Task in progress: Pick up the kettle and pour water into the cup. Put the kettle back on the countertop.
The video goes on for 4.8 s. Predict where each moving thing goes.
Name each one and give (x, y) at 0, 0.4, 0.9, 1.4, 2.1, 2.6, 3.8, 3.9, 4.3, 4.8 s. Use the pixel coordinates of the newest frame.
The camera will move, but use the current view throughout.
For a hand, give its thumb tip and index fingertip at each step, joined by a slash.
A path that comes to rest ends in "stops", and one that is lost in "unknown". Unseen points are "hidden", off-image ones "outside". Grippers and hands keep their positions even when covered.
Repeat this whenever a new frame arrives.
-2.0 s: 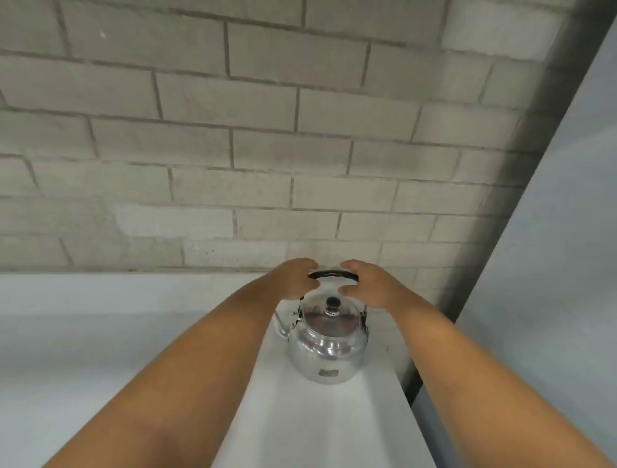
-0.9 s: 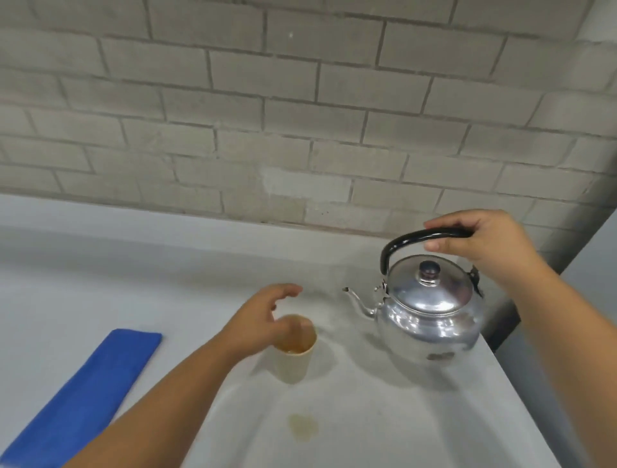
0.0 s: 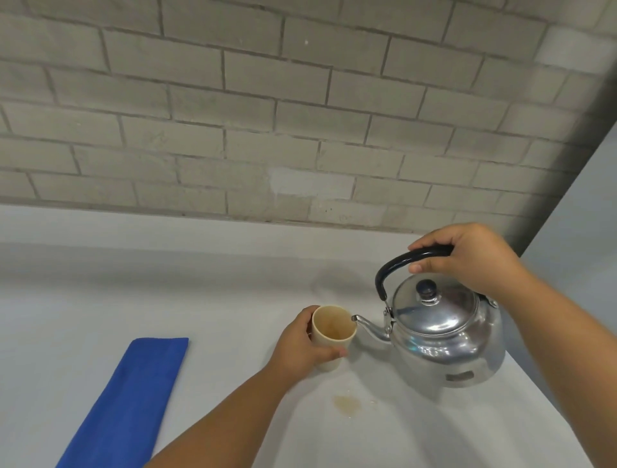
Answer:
silver kettle with black handle: (443, 333) (436, 331) (440, 329) (443, 329) (468, 333) (490, 330) (530, 284) (520, 281) (499, 265) (476, 265)
left hand: (346, 357)/(331, 316) (348, 357)/(331, 314) (348, 358)/(332, 314) (348, 359)/(332, 313) (347, 358)/(333, 315) (348, 357)/(336, 315) (447, 241)/(446, 237) (446, 240)/(445, 236) (428, 235)/(431, 235) (421, 239)/(419, 235)
right hand: (405, 272)/(410, 253) (396, 271)/(393, 250) (394, 268)/(392, 249) (391, 269)/(391, 252) (397, 267)/(394, 249) (395, 266)/(390, 249) (472, 244)/(466, 232) (475, 243)/(463, 234) (466, 235)/(452, 236) (448, 238)/(440, 235)

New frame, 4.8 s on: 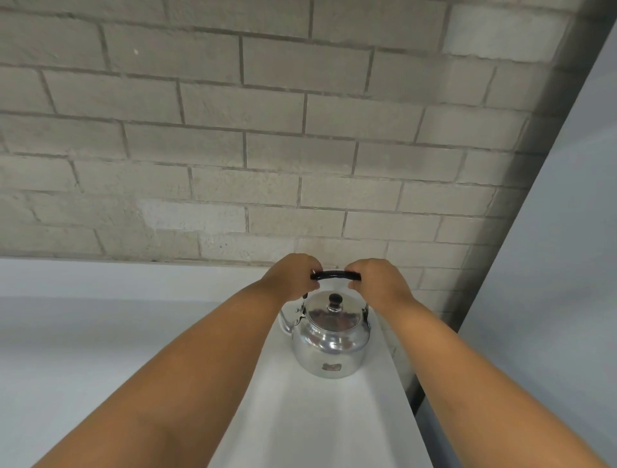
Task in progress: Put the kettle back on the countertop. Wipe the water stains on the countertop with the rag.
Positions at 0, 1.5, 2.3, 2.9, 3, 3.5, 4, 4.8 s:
left hand: (317, 283)/(319, 278) outside outside outside outside outside outside outside
right hand: (352, 282)/(346, 277) outside outside outside outside outside outside outside

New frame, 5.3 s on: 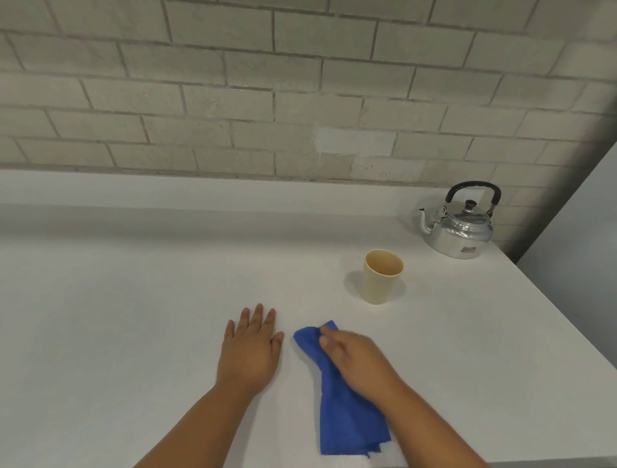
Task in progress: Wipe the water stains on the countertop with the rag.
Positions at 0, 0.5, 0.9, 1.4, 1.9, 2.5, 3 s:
blue folded rag: (344, 394) (341, 395) (335, 376) (292, 281) (242, 315) (242, 331) (236, 330)
left hand: (277, 329)/(269, 305) (276, 329)/(268, 305) (278, 322)/(275, 311) (287, 316)/(286, 314) (222, 336)/(221, 331) (222, 342)/(217, 322) (260, 372)/(262, 349)
right hand: (325, 337)/(320, 322) (318, 342)/(314, 331) (322, 317)/(319, 314) (294, 241)/(289, 239) (244, 264)/(242, 260) (252, 284)/(250, 275) (228, 306)/(230, 281)

